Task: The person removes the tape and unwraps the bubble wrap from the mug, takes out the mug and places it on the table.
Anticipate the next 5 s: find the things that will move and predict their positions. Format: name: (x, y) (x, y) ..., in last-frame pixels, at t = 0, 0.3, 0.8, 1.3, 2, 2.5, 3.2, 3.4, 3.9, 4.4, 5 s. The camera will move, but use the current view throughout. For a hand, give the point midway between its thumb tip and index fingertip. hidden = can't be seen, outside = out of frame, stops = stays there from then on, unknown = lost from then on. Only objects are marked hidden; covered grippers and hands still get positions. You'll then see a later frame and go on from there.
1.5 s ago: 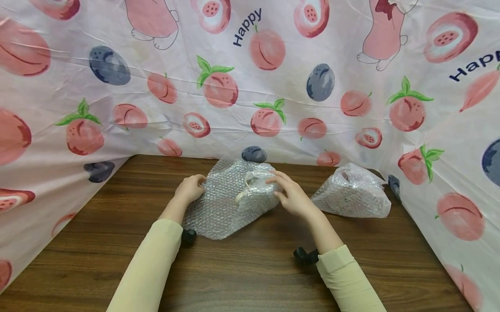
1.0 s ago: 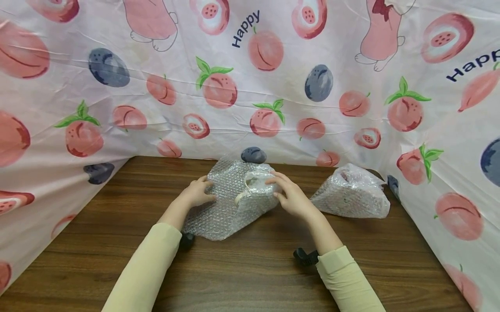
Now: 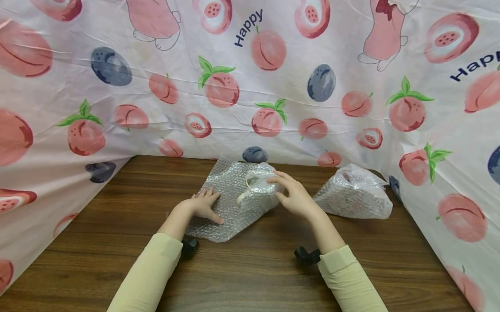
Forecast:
right hand: (262, 187) (258, 186) (259, 180) (260, 182) (269, 171) (269, 174) (277, 177) (279, 178) (283, 181) (286, 185) (287, 187)

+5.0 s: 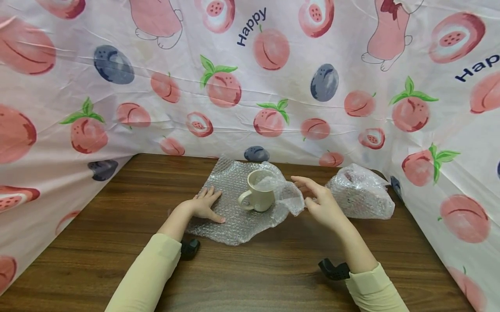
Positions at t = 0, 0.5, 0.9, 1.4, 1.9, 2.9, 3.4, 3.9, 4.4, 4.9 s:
clear bubble wrap sheet: (242, 203) (243, 203) (243, 202) (244, 201) (248, 199) (252, 198) (255, 200) (256, 200) (258, 202) (261, 202)
right hand: (289, 186) (279, 178) (272, 182) (278, 182) (288, 180) (307, 184) (308, 185) (306, 189) (301, 182) (299, 188)

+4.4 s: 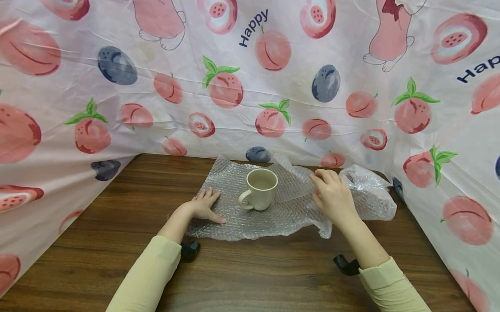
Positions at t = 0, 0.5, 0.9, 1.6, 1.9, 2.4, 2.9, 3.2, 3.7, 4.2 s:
right hand: (303, 183) (300, 188) (295, 195) (291, 209) (290, 214) (283, 213) (277, 218) (276, 219) (279, 224) (294, 232)

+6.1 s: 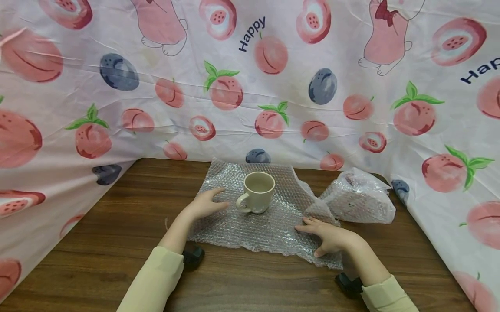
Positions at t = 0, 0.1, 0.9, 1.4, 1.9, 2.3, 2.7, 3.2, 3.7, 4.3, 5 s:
cream ceramic mug: (259, 192) (259, 192) (259, 192) (259, 193) (259, 192) (259, 192) (258, 193) (257, 193) (254, 191) (246, 186) (239, 181)
left hand: (219, 195) (223, 195) (236, 197) (236, 202) (235, 202) (236, 203) (236, 203) (232, 202) (229, 201) (223, 196) (216, 191)

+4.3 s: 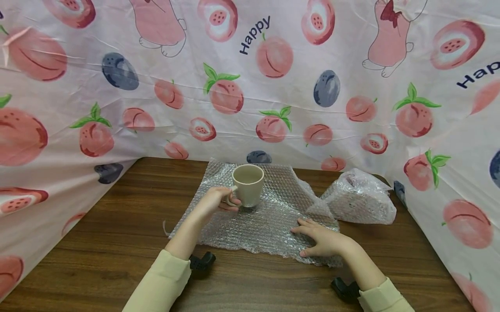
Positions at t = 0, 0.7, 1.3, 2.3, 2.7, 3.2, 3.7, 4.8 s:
cream ceramic mug: (248, 185) (241, 180) (228, 173) (197, 165) (189, 164) (182, 166) (177, 170) (176, 174)
left hand: (224, 195) (217, 190) (206, 183) (179, 176) (172, 175) (167, 176) (164, 179) (163, 183)

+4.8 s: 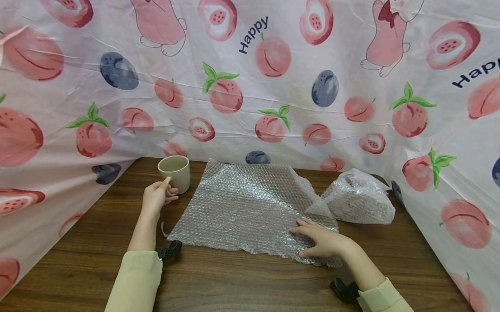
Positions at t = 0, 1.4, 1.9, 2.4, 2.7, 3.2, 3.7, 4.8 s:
left hand: (162, 184) (162, 184) (162, 184) (158, 179) (153, 175) (159, 170) (179, 166) (249, 174)

